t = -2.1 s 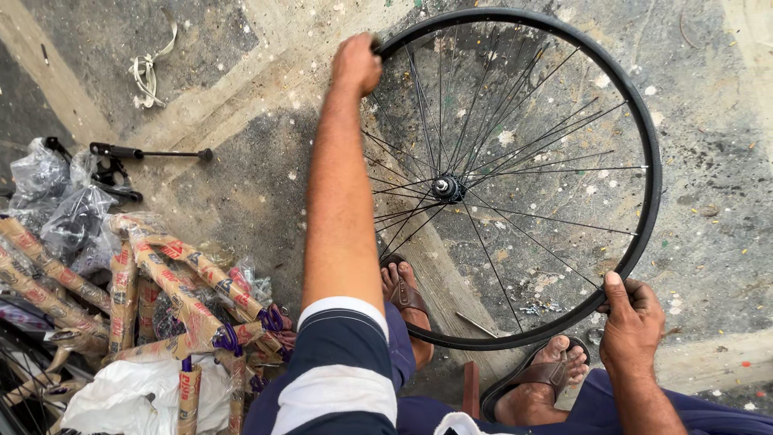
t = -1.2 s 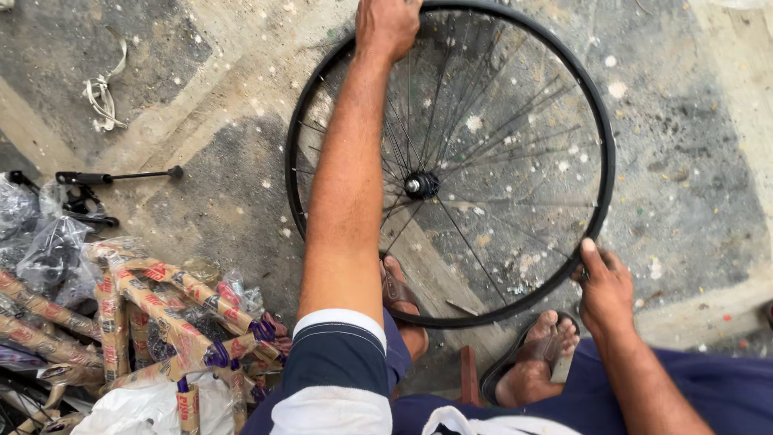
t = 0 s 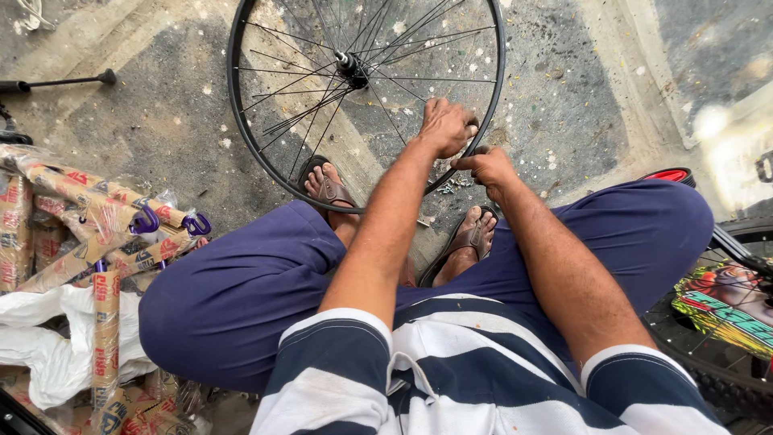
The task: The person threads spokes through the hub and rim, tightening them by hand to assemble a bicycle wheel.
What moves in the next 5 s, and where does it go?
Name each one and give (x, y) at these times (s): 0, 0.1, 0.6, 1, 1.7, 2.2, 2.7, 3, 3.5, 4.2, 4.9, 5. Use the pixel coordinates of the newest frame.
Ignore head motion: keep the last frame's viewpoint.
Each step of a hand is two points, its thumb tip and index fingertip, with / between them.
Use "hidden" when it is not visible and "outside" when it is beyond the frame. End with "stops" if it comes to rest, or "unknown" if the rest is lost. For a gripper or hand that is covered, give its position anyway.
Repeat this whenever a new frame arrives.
black spoked bicycle wheel: (365, 66) (363, 67) (369, 73) (370, 67) (368, 63) (366, 63) (362, 68) (363, 66) (365, 70) (369, 104) (386, 122) (387, 122)
left hand: (475, 129)/(473, 125) (475, 130)/(473, 126) (487, 88)/(491, 79) (489, 84)/(488, 84) (400, 74)/(397, 86) (342, 60)/(342, 53) (333, 73)/(332, 77) (341, 96)/(345, 102) (449, 109)/(440, 110) (479, 128)/(471, 131) (490, 122)/(481, 125) (489, 122)/(481, 125)
right hand: (454, 166)/(462, 160) (454, 168)/(463, 160) (457, 170)/(464, 164) (460, 168)/(469, 163) (464, 143)/(469, 153) (447, 170)/(470, 172) (449, 165)/(463, 170) (446, 162)/(462, 169) (444, 171)/(455, 171) (508, 145)/(509, 141) (509, 138)/(512, 131) (507, 140)/(510, 133)

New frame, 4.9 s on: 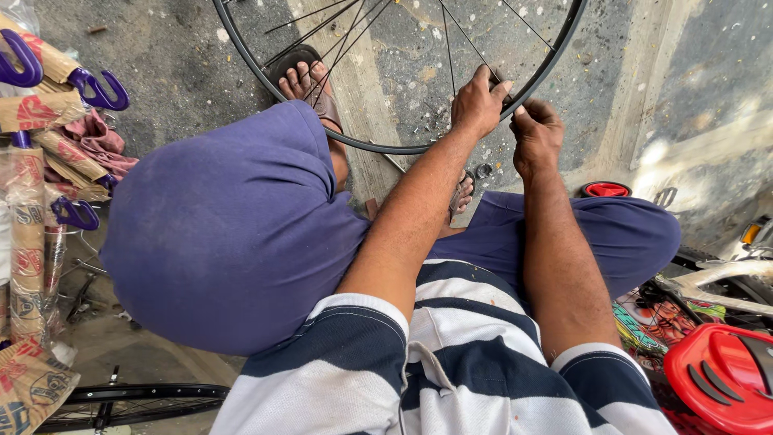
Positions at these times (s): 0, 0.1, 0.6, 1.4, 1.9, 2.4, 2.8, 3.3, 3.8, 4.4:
right hand: (517, 107)/(522, 101) (516, 108)/(521, 102) (507, 112)/(511, 108) (522, 117)/(527, 103) (534, 99)/(527, 104) (526, 113)/(528, 104) (527, 120)/(527, 105) (529, 106)/(531, 106) (507, 119)/(510, 113) (452, 139)/(462, 136)

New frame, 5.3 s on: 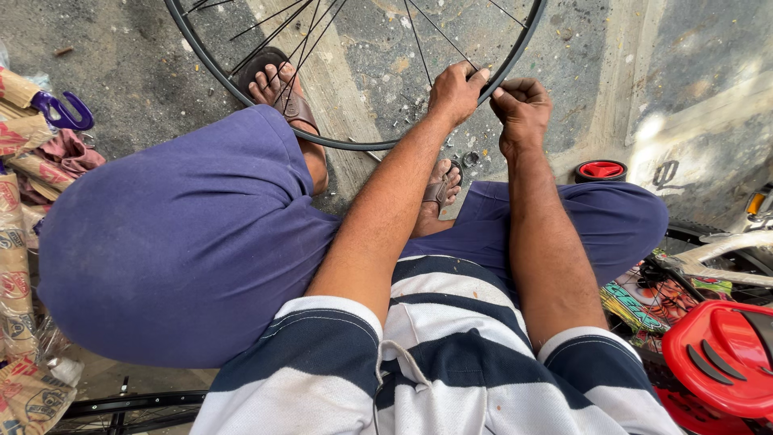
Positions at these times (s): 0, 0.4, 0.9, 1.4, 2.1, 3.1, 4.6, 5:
black spoked bicycle wheel: (355, 30) (355, 32) (354, 31) (352, 31) (350, 50) (359, 56) (350, 59) (351, 55)
left hand: (486, 71)/(481, 80) (486, 71)/(480, 81) (486, 71)/(480, 83) (485, 71)/(480, 84) (489, 77)/(481, 78) (487, 75)/(470, 66) (485, 78)/(471, 84) (434, 76)/(414, 43)
right hand: (498, 89)/(509, 83) (496, 92)/(512, 88) (494, 91)/(511, 90) (493, 91)/(508, 89) (488, 96)/(494, 87) (449, 134)/(457, 130) (470, 117)/(476, 111) (490, 113)/(492, 109)

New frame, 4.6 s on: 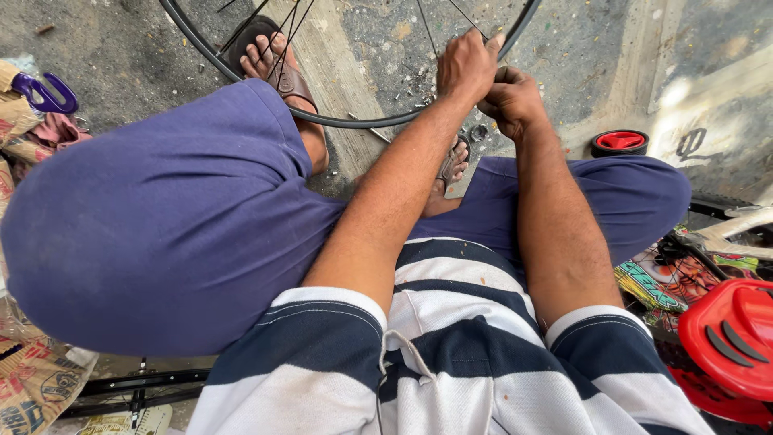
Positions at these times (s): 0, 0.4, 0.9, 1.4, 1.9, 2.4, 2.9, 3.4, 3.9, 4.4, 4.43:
black spoked bicycle wheel: (350, 24) (350, 19) outside outside outside outside (361, 5) (359, 8) stops
left hand: (496, 39)/(481, 48) (441, 40)/(418, 3) (478, 34)/outside outside (459, 68)/(451, 61) (489, 42)/(485, 29) (488, 45)/(484, 34) (492, 47)/(485, 30) (497, 43)/(475, 28) (493, 34)/(497, 19) (489, 40)/(493, 25)
right hand: (480, 84)/(487, 78) (502, 78)/(504, 74) (471, 94)/(472, 88) (465, 84)/(466, 77) (472, 73)/(473, 66) (499, 74)/(507, 64) (497, 69)/(512, 64) (495, 67)/(504, 59) (491, 67)/(499, 56) (499, 76)/(500, 55) (498, 74)/(500, 55)

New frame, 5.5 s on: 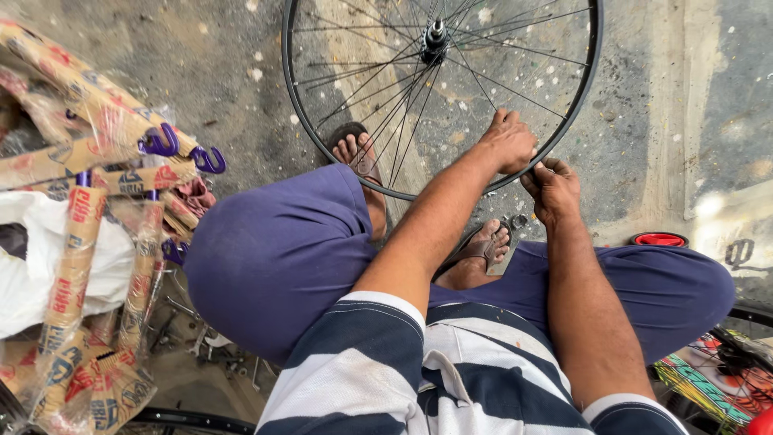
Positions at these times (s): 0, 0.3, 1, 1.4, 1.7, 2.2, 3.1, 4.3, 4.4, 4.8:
black spoked bicycle wheel: (440, 51) (441, 46) (429, 53) (424, 52) (432, 52) (439, 52) (428, 46) (427, 40) (426, 41) (416, 59)
left hand: (531, 155)/(524, 151) (534, 150)/(527, 147) (437, 94)/(421, 70) (471, 104)/(451, 96) (439, 90)/(433, 66) (440, 112)/(431, 111) (407, 58)/(403, 60) (473, 146)/(459, 141) (478, 154)/(465, 151) (515, 143)/(500, 148)
right hand: (537, 163)/(538, 159) (546, 158)/(548, 157) (516, 160)/(520, 153) (506, 148)/(506, 148) (501, 147)/(503, 144) (493, 155)/(495, 154) (495, 159)/(495, 156) (505, 142)/(505, 142) (511, 141)/(511, 141) (530, 163)/(535, 161)

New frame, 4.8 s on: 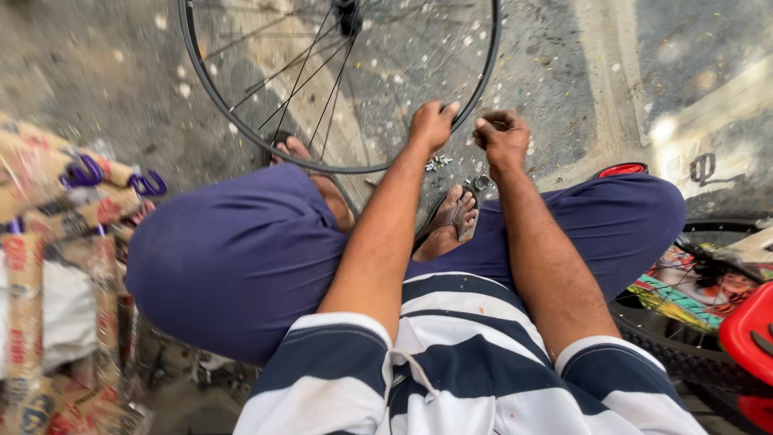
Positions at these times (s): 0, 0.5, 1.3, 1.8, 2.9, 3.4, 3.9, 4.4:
black spoked bicycle wheel: (342, 36) (357, 78) (345, 16) (345, 48) (358, 4) stops
left hand: (459, 101)/(448, 110) (470, 99)/(461, 112) (462, 100)/(450, 116) (464, 98)/(452, 114) (467, 80)/(457, 89) (467, 70)/(450, 82) (466, 68)/(451, 80) (466, 74)/(444, 84)
right hand: (478, 119)/(483, 115) (476, 117)/(490, 110) (467, 117)/(480, 111) (468, 116)/(479, 110) (463, 106)/(474, 99) (464, 92)/(468, 82) (458, 92)/(470, 89) (456, 97)/(466, 93)

